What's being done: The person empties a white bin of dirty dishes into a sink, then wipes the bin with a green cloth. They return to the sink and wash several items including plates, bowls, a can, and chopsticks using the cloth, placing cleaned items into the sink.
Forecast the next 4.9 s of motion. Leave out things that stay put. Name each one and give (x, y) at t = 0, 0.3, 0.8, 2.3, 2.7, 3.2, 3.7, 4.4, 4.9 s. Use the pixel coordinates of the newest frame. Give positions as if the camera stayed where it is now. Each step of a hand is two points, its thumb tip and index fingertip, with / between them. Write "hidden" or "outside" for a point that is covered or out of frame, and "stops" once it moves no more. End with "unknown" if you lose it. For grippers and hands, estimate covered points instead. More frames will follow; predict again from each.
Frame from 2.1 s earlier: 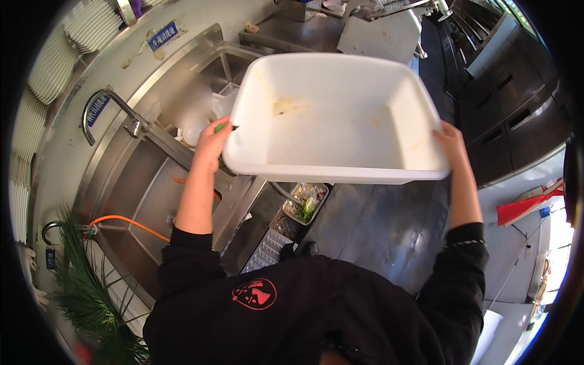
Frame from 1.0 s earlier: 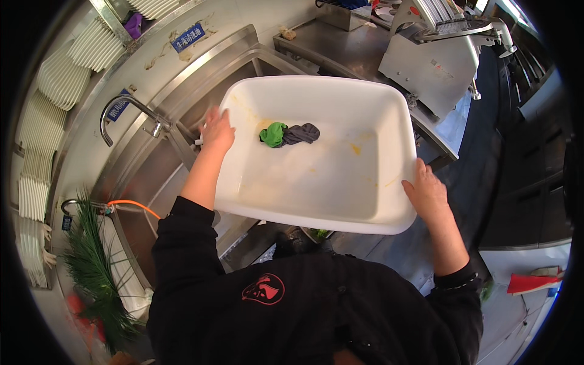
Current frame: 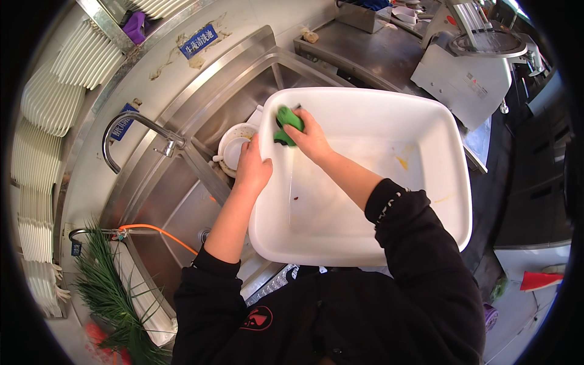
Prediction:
white plastic bin: (358, 175) (359, 173) (358, 177) (348, 179) (345, 177) (344, 177) (344, 179) (328, 185) (304, 222)
green and grey cloth: (287, 125) (300, 137) (318, 219) (357, 225) (413, 186) (372, 182) (326, 143) (279, 241) (351, 236)
left hand: (268, 161)/(256, 135) (272, 161)/(261, 133) (268, 158)/(260, 132) (258, 156)/(249, 130) (252, 160)/(242, 133) (249, 160)/(239, 132) (250, 169)/(239, 143) (230, 208)/(215, 184) (213, 271)/(193, 251)
right hand: (287, 132)/(291, 119) (299, 144)/(297, 130) (330, 225)/(321, 225) (369, 234)/(353, 233) (422, 200)/(419, 190) (380, 193)/(377, 178) (324, 155)/(328, 139) (288, 242)/(280, 237) (352, 241)/(342, 230)

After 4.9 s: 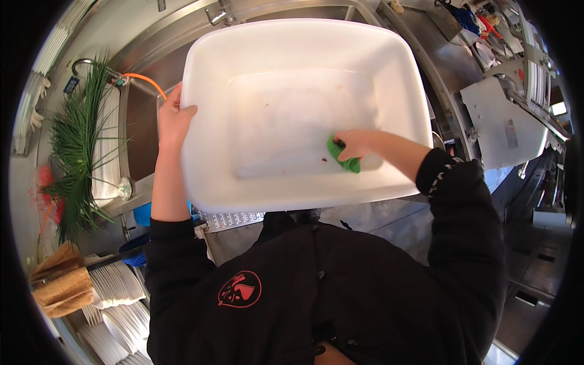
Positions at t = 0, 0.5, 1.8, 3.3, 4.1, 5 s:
white plastic bin: (305, 117) (303, 111) (311, 99) stops
green and grey cloth: (342, 154) (240, 173) (367, 213) (365, 186) (373, 186) (383, 185)
left hand: (194, 107)/(188, 81) (199, 105)/(199, 80) (368, 219)/(371, 199) (362, 192)/(362, 184) (366, 187)/(378, 173) (386, 195)/(386, 195)
right hand: (340, 159)/(335, 147) (240, 173)/(236, 166) (372, 221)/(375, 203) (365, 192)/(369, 184) (372, 193)/(375, 183) (384, 185)/(388, 178)

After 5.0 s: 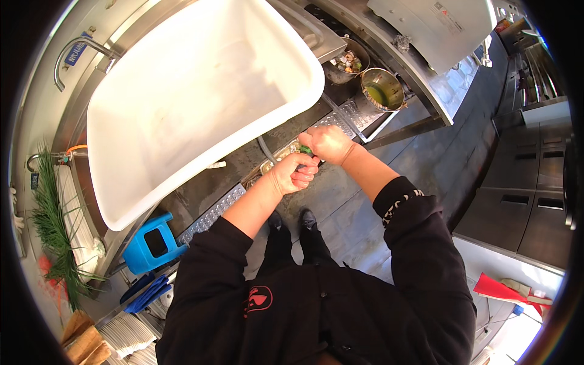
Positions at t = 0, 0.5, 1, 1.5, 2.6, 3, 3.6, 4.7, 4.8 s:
white plastic bin: (196, 100) (196, 100) (196, 100) (196, 100) (193, 103) (404, 163) (501, 178) (509, 50) (507, 46)
green and grey cloth: (306, 152) (342, 122) (310, 133) (335, 192) (338, 104) (461, 259) (491, 256) (526, 91) (525, 85)
left hand: (313, 162)/(313, 162) (311, 151)/(309, 133) (320, 145)/(330, 150) (319, 159)/(336, 158) (117, 193)/(114, 183) (256, 189)/(253, 167) (481, 139)/(479, 130) (494, 38)/(492, 33) (492, 35)/(490, 31)
right hand: (311, 151)/(310, 141) (326, 135)/(341, 124) (324, 160)/(325, 149) (320, 161)/(322, 148) (333, 91)/(350, 92) (470, 254)/(469, 251) (498, 253)/(495, 255) (527, 86)/(527, 88) (526, 82)/(525, 84)

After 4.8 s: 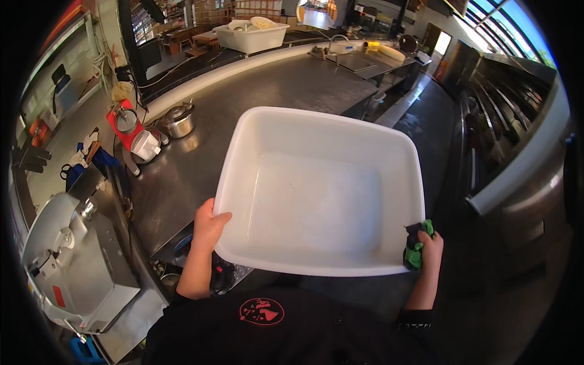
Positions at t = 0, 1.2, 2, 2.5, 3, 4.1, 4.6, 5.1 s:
white plastic bin: (319, 193) (258, 82) (211, 54) (207, 47) stops
green and grey cloth: (416, 245) (286, 35) (294, 41) (311, 40) (316, 40) (283, 28) (299, 40) (337, 75)
white plastic bin: (251, 36) (251, 36) (251, 36) (251, 36) (250, 39) (268, 68) (280, 79) (308, 131)
left hand: (228, 216)/(228, 204) (285, 134)/(273, 132) (233, 53)/(231, 58) (234, 40)/(231, 48) (270, 26)/(269, 29) (294, 59)/(289, 60) (292, 80)/(287, 82) (342, 148)/(334, 150)
right hand: (420, 235)/(422, 236) (285, 32)/(284, 29) (290, 39)/(286, 34) (308, 37)/(305, 36) (314, 36)/(312, 36) (278, 20)/(278, 21) (291, 32)/(292, 36) (326, 61)/(324, 66)

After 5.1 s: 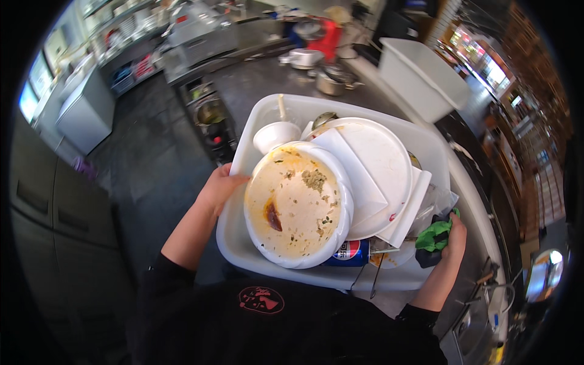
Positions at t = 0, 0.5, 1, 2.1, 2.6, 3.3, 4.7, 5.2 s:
green and grey cloth: (434, 240) (261, 163) (154, 88) (170, 30) (199, 14) (217, 8) outside outside
white plastic bin: (336, 193) (193, 183) (129, 146) (151, 58) (191, 38) (208, 36) (224, 26) (224, 26)
large dirty white bowl: (297, 204) (297, 204) (297, 204) (297, 204) (297, 204) (297, 204) outside outside
left hand: (251, 178)/(254, 170) (109, 197)/(112, 192) (77, 172)/(79, 171) (118, 48)/(119, 48) (161, 19)/(163, 20) (180, 11)/(183, 11) outside outside
right hand: (453, 212)/(446, 214) (262, 128)/(262, 137) (150, 75)/(150, 82) (174, 23)/(173, 26) (204, 6)/(204, 10) (223, 1)/(223, 5) outside outside

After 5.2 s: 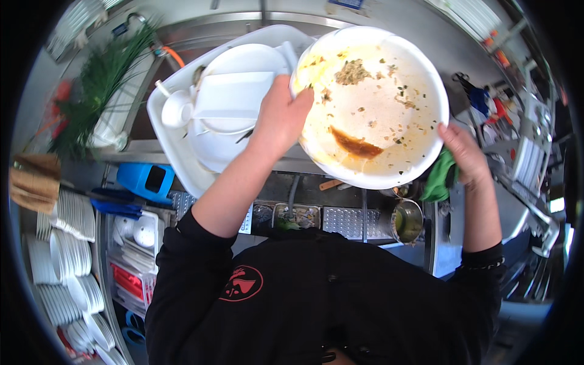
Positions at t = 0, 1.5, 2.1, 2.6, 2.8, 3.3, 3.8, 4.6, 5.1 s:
green and grey cloth: (441, 177) (391, 245) (386, 245) (398, 158) (389, 133) (364, 135) (347, 91) (307, 92) (382, 83)
large dirty white bowl: (370, 107) (367, 200) (375, 194) (388, 127) (371, 116) (353, 134) (354, 123) stops
stacked round and square white plates: (239, 91) (239, 91) (239, 91) (239, 91) (239, 91) (239, 91) (240, 92) (245, 93) (309, 48)
left hand: (309, 93)/(300, 90) (353, 221)/(356, 219) (319, 213)/(322, 206) (329, 203)/(330, 196) (318, 200)/(320, 192) (322, 197)/(330, 183) (219, 116)/(212, 120) (225, 107)/(222, 112) (283, 54)/(276, 52)
right hand: (434, 122)/(425, 125) (398, 223)/(403, 206) (402, 224)/(408, 211) (405, 137)/(404, 138) (391, 112)/(394, 112) (364, 116)/(371, 116) (337, 62)/(339, 68) (297, 68)/(304, 63) (380, 54)/(378, 57)

